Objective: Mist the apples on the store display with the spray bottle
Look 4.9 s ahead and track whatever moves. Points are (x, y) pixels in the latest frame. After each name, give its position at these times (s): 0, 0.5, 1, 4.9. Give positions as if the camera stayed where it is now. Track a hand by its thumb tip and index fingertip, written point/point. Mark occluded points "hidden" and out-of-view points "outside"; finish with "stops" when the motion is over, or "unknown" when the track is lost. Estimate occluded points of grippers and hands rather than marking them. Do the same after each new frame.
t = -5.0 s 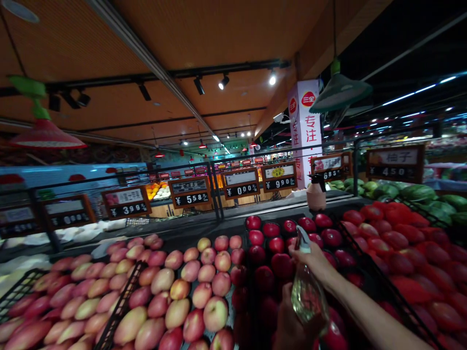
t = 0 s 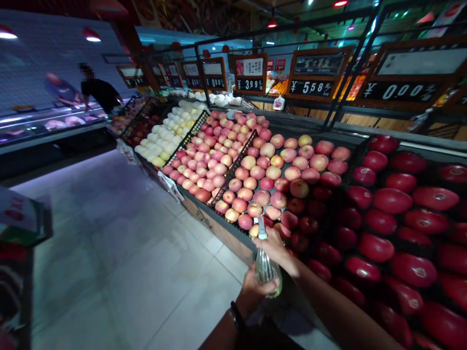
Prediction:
clear spray bottle with yellowish liquid: (267, 262) (292, 339) outside (429, 281)
left hand: (279, 281)/(271, 267) outside outside (458, 342)/(413, 280)

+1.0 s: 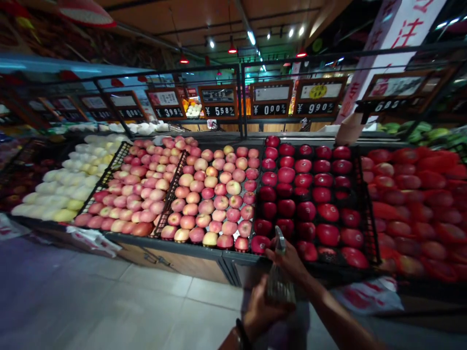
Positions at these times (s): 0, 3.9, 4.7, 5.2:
clear spray bottle with yellowish liquid: (279, 275) (295, 213) (302, 247) (262, 234)
left hand: (292, 308)/(280, 281) (309, 237)/(293, 217) (302, 270)/(297, 238) unknown
right hand: (267, 249)/(272, 247) (285, 193)/(288, 195) (301, 269)/(296, 247) (265, 256)/(260, 235)

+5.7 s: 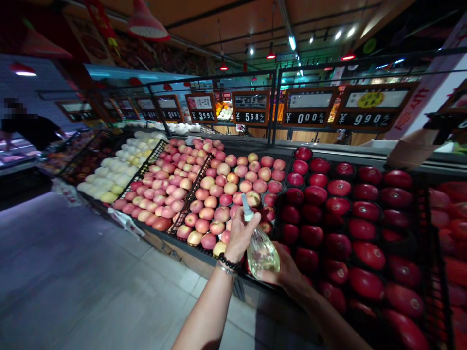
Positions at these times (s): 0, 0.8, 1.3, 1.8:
clear spray bottle with yellowish liquid: (259, 245) (273, 212) (282, 256) (298, 286)
left hand: (259, 214)/(255, 212) (277, 182)/(273, 186) (284, 226)/(279, 222) (302, 254)/(293, 241)
right hand: (259, 271)/(260, 249) (270, 230)/(272, 218) (282, 282)/(280, 257) (301, 326)/(293, 285)

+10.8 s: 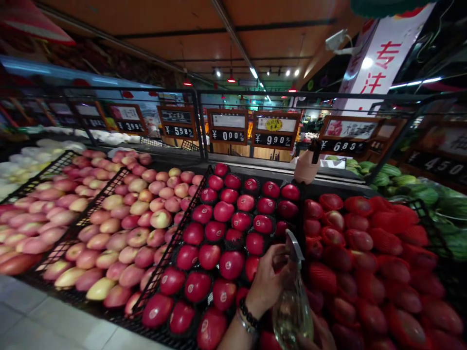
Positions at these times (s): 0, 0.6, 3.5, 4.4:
clear spray bottle with yellowish liquid: (293, 302) (279, 305) outside (157, 283)
left hand: (297, 265)/(292, 248) (288, 280)/(284, 254) (137, 327)/(151, 306) (159, 248)/(171, 247)
right hand: (293, 335)/(291, 310) (290, 169)/(285, 165) outside (151, 311)/(171, 291)

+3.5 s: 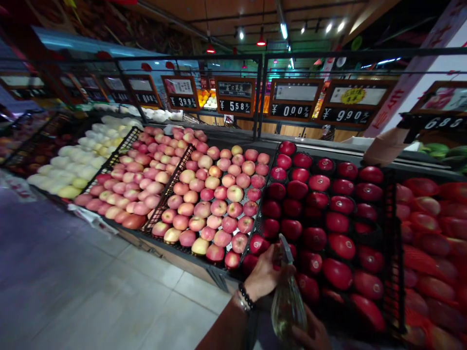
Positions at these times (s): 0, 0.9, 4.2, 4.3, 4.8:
clear spray bottle with yellowish liquid: (288, 298) (284, 239) (248, 278) (243, 280) (190, 295)
left hand: (295, 269)/(289, 256) (292, 211)/(290, 211) (244, 302)/(246, 274) (238, 306)/(242, 277) (183, 320)/(192, 292)
right hand: (293, 327)/(285, 303) (286, 260)/(284, 248) (251, 278)/(254, 247) (243, 260)/(249, 235) (182, 258)/(198, 244)

